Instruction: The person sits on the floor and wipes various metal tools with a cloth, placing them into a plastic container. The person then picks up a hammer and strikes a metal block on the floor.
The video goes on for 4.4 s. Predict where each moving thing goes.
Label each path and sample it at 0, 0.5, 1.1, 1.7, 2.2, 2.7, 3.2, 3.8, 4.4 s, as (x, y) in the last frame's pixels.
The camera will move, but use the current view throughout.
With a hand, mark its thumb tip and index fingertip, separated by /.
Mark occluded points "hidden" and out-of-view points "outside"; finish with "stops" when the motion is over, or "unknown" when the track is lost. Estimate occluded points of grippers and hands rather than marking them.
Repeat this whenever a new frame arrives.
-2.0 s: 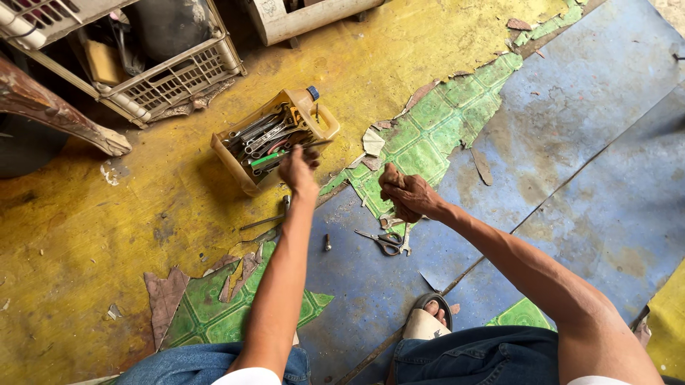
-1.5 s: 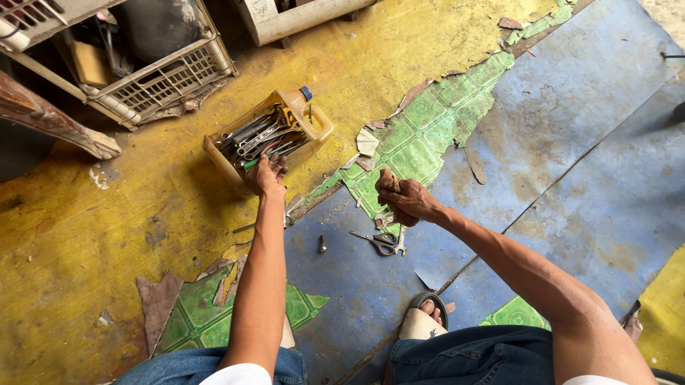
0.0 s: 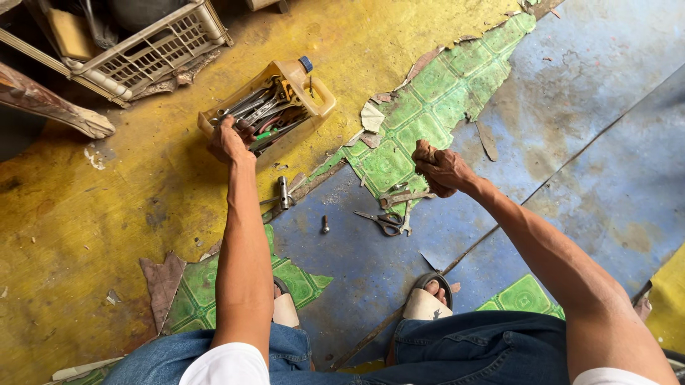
brown cloth rag: (427, 160) (425, 163) (426, 168) (427, 167) (427, 168) (426, 175) (433, 172) (432, 172) (346, 110)
left hand: (226, 109)/(231, 112) (234, 122)/(236, 125) (262, 136)/(256, 128) (260, 131)/(257, 117) (252, 117)/(252, 113) (234, 113)/(239, 116) (255, 114)/(250, 112) (268, 126)/(261, 129) (236, 88)/(220, 88)
right hand: (411, 163)/(420, 165) (408, 165)/(424, 173) (409, 171)/(427, 179) (408, 172)/(427, 177) (411, 172)/(429, 178) (412, 179)/(426, 184) (421, 178)/(436, 183) (414, 170)/(420, 171) (326, 101)/(322, 103)

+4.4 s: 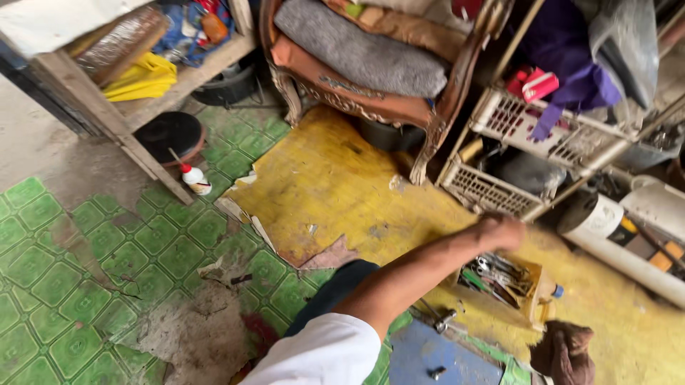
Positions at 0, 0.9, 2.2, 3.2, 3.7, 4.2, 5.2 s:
brown cloth rag: (562, 351) outside hidden outside outside outside outside
large open-end wrench: outside outside outside outside outside outside (575, 357)
left hand: (520, 253)/(510, 242) (485, 216)/(480, 211) outside unknown
right hand: (556, 327)/(549, 323) (529, 370)/outside unknown

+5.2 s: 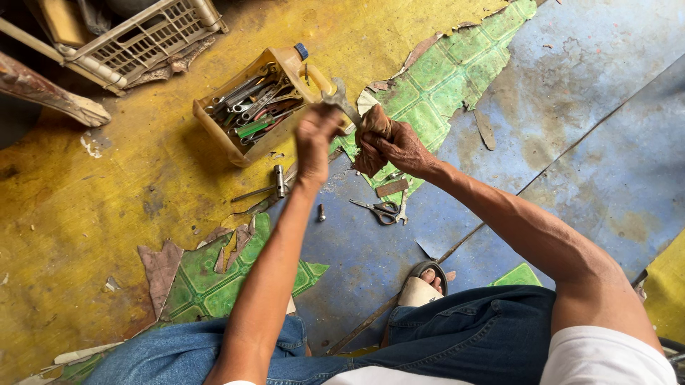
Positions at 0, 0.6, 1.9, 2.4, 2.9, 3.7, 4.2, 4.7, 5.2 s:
brown cloth rag: (371, 139) (376, 126) (377, 124) (367, 143) (358, 157) (378, 127) (385, 118) (371, 138) (383, 121)
large open-end wrench: (345, 105) (316, 93) (361, 113) (354, 152) (322, 118) (331, 104) (334, 103) (326, 97) (351, 126)
left hand: (340, 113)/(341, 110) (321, 111)/(326, 115) (363, 136)/(367, 143) (344, 117)/(347, 126) (297, 90)/(305, 99) (297, 94)/(303, 98) (306, 103)/(307, 102) (329, 108)/(326, 100) (339, 123)/(343, 120)
right hand: (366, 138)/(365, 139) (378, 126)/(372, 133) (370, 121)/(364, 131) (357, 136)/(364, 152) (349, 155)/(346, 160) (369, 124)/(367, 118) (376, 114)/(371, 110) (363, 140)/(359, 145) (371, 122)/(369, 124)

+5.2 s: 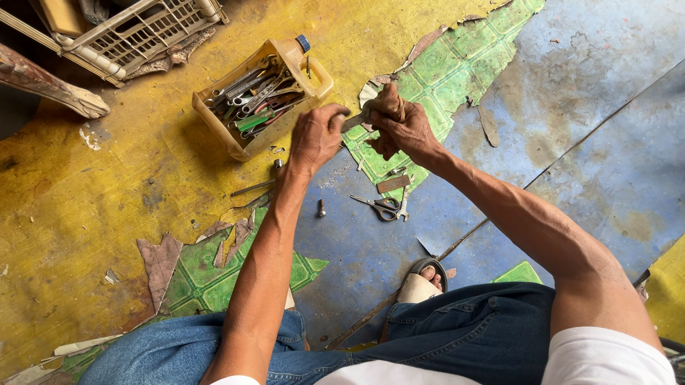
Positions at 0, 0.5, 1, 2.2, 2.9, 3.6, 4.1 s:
brown cloth rag: (386, 115) (403, 106) (405, 105) (406, 111) (409, 115) (419, 123) (421, 153)
large open-end wrench: (353, 121) (352, 109) (355, 107) (356, 104) (321, 104) (272, 111) (276, 94)
left hand: (341, 117)/(345, 114) (310, 107)/(319, 110) (316, 105)/(326, 123) (328, 113)/(326, 94) (305, 123)/(297, 107) (251, 116)/(242, 108) (293, 123)/(280, 107)
right hand: (374, 117)/(371, 118) (395, 100)/(392, 98) (397, 97)/(394, 95) (396, 107)/(398, 104) (403, 108)/(399, 103) (410, 118)/(405, 119) (409, 150)/(410, 161)

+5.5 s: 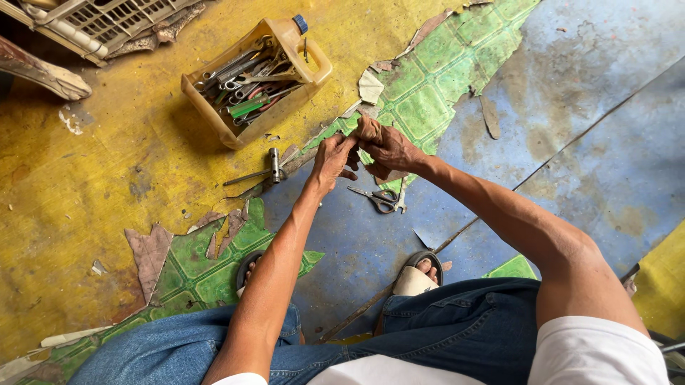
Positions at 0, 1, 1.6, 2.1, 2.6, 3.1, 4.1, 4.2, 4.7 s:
brown cloth rag: (371, 142) (376, 140) (372, 123) (377, 144) (374, 132) (378, 131) (383, 143) stops
small metal socket piece: (352, 140) (361, 121) (352, 118) (363, 137) (361, 136) (352, 128) (240, 118) (239, 118) (237, 124)
left hand: (357, 133)/(357, 150) (360, 126)/(360, 124) (353, 130)/(345, 111) (369, 142)/(358, 130) (357, 129)/(362, 147) (341, 123)/(341, 142) (243, 106)/(249, 107) (243, 108)/(248, 110) (238, 111)/(243, 115)
right hand: (361, 146)/(360, 136) (372, 114)/(368, 123) (363, 121)/(363, 119) (369, 125)/(370, 128) (368, 115)/(367, 121) (371, 116)/(370, 123) (373, 130)/(375, 136) (373, 131)/(376, 137) (373, 133)/(378, 142)

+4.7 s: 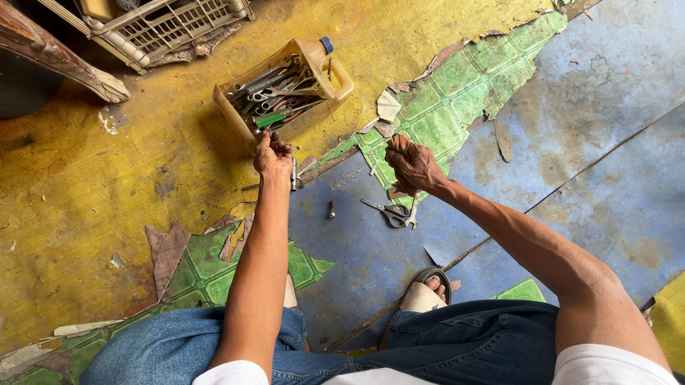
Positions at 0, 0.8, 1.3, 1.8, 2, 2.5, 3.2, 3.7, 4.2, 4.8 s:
brown cloth rag: (400, 160) (392, 186) (398, 189) (398, 189) (398, 189) (398, 189) (385, 179) (373, 168) (371, 163) (374, 148)
small metal socket piece: (261, 135) (348, 135) (375, 162) (379, 148) (377, 123) outside hidden hidden hidden hidden
short metal socket bit: (331, 210) (331, 210) (331, 210) (331, 210) (331, 210) (331, 210) (331, 210) (338, 196) (359, 165) (362, 131)
left hand: (262, 123)/(267, 127) (349, 146)/(350, 148) (374, 165)/(370, 162) (354, 200)/(337, 161) (355, 204)/(341, 168) (354, 203)/(344, 177) (323, 168)/(321, 159) (348, 196)/(341, 203) (364, 151)/(370, 161) (363, 136)/(368, 128)
right hand: (390, 150)/(394, 159) (387, 174)/(409, 178) (380, 158)/(386, 165) (382, 148)/(383, 146) (377, 120)/(379, 121) outside (394, 201)/(385, 163) (377, 175)/(382, 166) (369, 156)/(373, 152) (378, 135)/(370, 135)

